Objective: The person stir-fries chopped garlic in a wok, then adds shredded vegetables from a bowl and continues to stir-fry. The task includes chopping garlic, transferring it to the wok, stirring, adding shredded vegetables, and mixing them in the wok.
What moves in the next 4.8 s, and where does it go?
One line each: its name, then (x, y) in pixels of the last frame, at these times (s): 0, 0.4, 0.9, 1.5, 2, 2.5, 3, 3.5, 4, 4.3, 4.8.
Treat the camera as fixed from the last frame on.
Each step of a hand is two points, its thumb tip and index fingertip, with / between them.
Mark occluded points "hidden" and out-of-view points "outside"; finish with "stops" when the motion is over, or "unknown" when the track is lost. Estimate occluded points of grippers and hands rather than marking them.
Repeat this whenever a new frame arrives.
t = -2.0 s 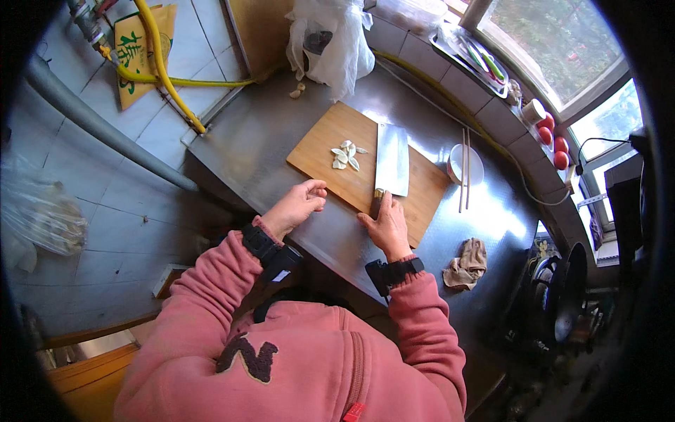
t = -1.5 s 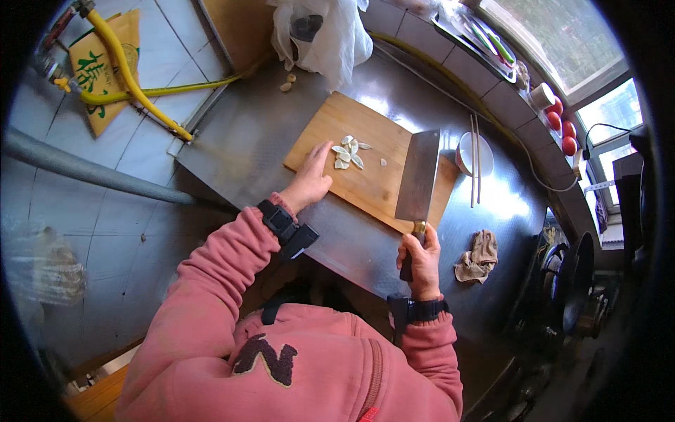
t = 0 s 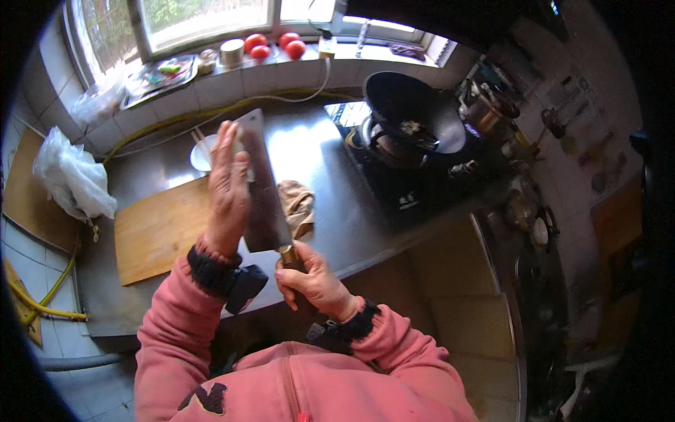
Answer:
cleaver with wooden handle: (268, 206) (475, 144) (495, 161) (180, 252) (156, 240) stops
pile of chopped garlic: (246, 164) (338, 142) (411, 130) stops
wooden cabinet door: (617, 227) (617, 227) (617, 227) (617, 227) (617, 227) (617, 227) (635, 220) (634, 231) (620, 230) stops
left hand: (231, 162)/(228, 132) (434, 101)/(435, 89) (419, 108)/(417, 110) (215, 261)/(228, 256) (162, 242)/(176, 252) (392, 285)/(392, 289) (449, 277)/(443, 278) (458, 225)/(456, 229) (466, 201)/(464, 204) (462, 200)/(455, 200) (466, 193)/(459, 195)
right hand: (269, 273)/(267, 265) (458, 179)/(455, 176) (481, 201)/(478, 193) (232, 286)/(218, 267) (337, 292)/(342, 269) (515, 292)/(523, 282) (607, 244)/(611, 235) (603, 232)/(606, 233) (573, 146)/(575, 145) (563, 129)/(566, 131) (560, 123)/(561, 123)

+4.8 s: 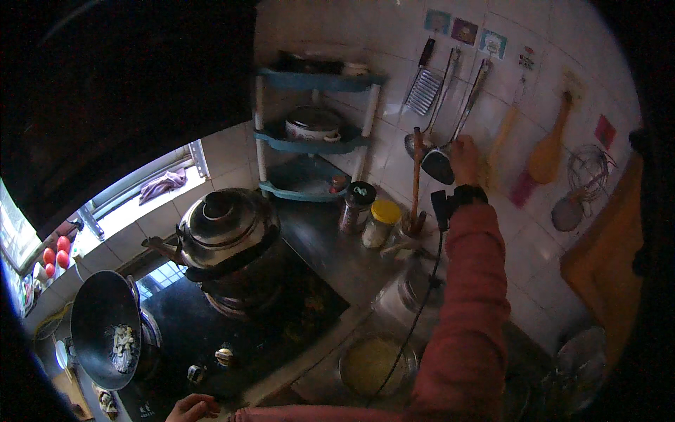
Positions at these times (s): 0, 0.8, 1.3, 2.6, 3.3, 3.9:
long metal spatula: (461, 124) (447, 294) outside (88, 366) (94, 318) (92, 379)
left hand: (204, 405)/(210, 399) outside outside unknown
right hand: (453, 140)/(457, 138) (482, 256)/(470, 249) outside (104, 366)/(102, 356) (90, 304)/(94, 297) (106, 379)/(93, 373)

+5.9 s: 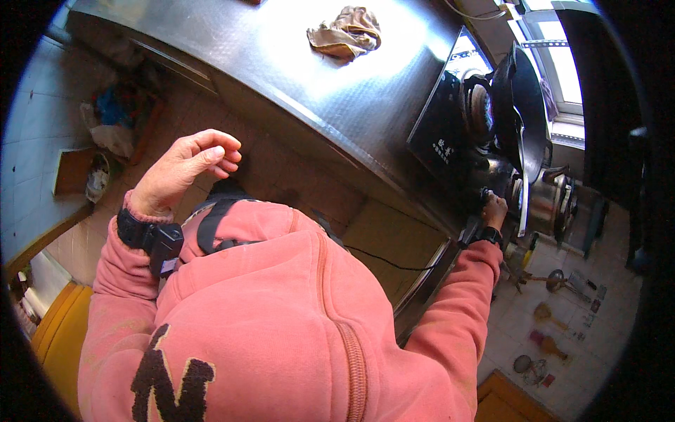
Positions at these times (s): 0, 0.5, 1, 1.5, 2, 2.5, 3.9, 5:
long metal spatula: (522, 169) (522, 169) (515, 153) (520, 143) (535, 182) (528, 141) (532, 182) (528, 176)
left hand: (225, 150)/(237, 148) (227, 148)/(240, 146) (250, 129)/(264, 130) (256, 120)/(268, 124) (248, 118)/(259, 123) (245, 120)/(256, 124) (257, 120)/(266, 123) (252, 128)/(264, 130)
right hand: (491, 191)/(488, 201) (492, 191)/(489, 197) (516, 200)/(525, 185) (533, 197)/(533, 195) (547, 232)/(547, 225) (536, 178)/(535, 178) (543, 232)/(546, 227) (541, 227)/(545, 221)

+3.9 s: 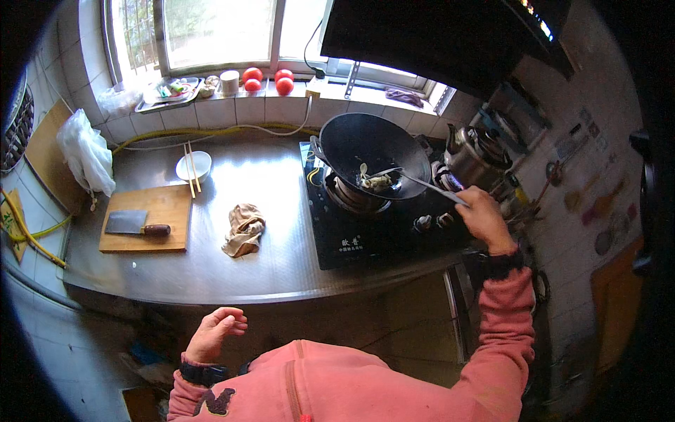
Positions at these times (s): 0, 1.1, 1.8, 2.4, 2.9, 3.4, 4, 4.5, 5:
long metal spatula: (425, 184) (421, 183) (438, 186) (403, 175) (406, 175) (417, 166) (426, 193) (404, 178) (408, 175)
right hand: (459, 205)/(459, 198) (456, 203)/(456, 194) (472, 205)/(470, 196) (433, 196)/(433, 191) (437, 195)/(437, 191) (446, 189)/(446, 183) (458, 213)/(461, 213) (431, 200)/(431, 195) (438, 199)/(439, 194)

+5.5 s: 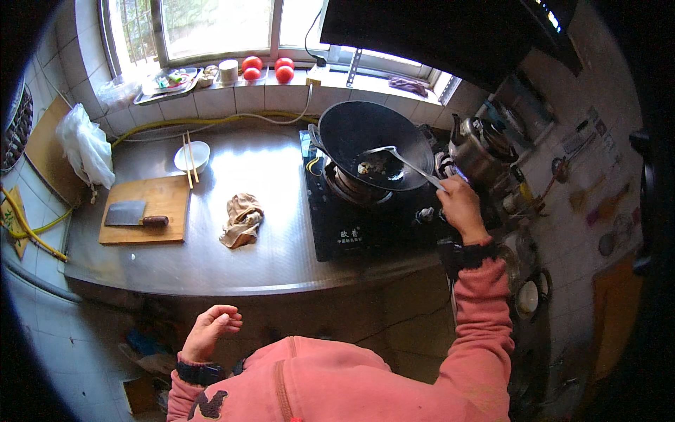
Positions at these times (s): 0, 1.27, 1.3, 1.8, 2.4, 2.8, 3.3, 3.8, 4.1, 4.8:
long metal spatula: (412, 167) (416, 182) (416, 182) (408, 174) (405, 164) (414, 172) (423, 183) (409, 175) (405, 167) (413, 184)
right hand: (442, 190)/(443, 186) (449, 210)/(452, 204) (450, 211)/(452, 203) (437, 202)/(441, 200) (429, 191)/(434, 192) (444, 200)/(449, 201) (455, 211)/(458, 207) (441, 202)/(444, 202) (429, 198)/(433, 197) (446, 214)/(448, 213)

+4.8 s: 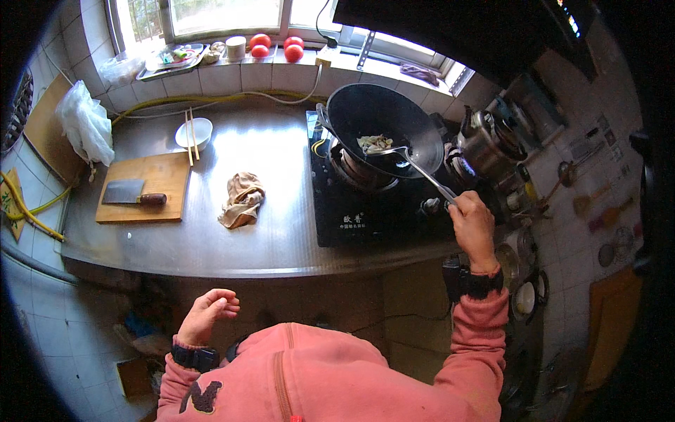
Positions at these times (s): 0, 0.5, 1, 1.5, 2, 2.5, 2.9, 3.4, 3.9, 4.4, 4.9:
long metal spatula: (422, 172) (416, 160) (425, 173) (421, 171) (409, 159) (408, 170) (408, 170) (408, 170) (408, 170) (408, 170) (403, 155)
left hand: (225, 299)/(233, 295) (222, 299)/(230, 296) (225, 298)/(233, 295) (222, 300)/(230, 297) (222, 299)/(230, 296) (228, 295)/(236, 294) (231, 291)/(239, 291) (275, 306)/(281, 304) (293, 319)/(299, 316) (283, 313)/(285, 307) (252, 314)/(255, 309)
right hand: (453, 207)/(456, 205) (439, 190)/(444, 192) (454, 210)/(458, 210) (452, 205)/(457, 205) (426, 192)/(427, 195) (444, 234)/(456, 223) (419, 279)/(430, 272) (434, 267)/(443, 258) (432, 261)/(438, 252) (440, 262)/(446, 253) (421, 184)/(425, 174)

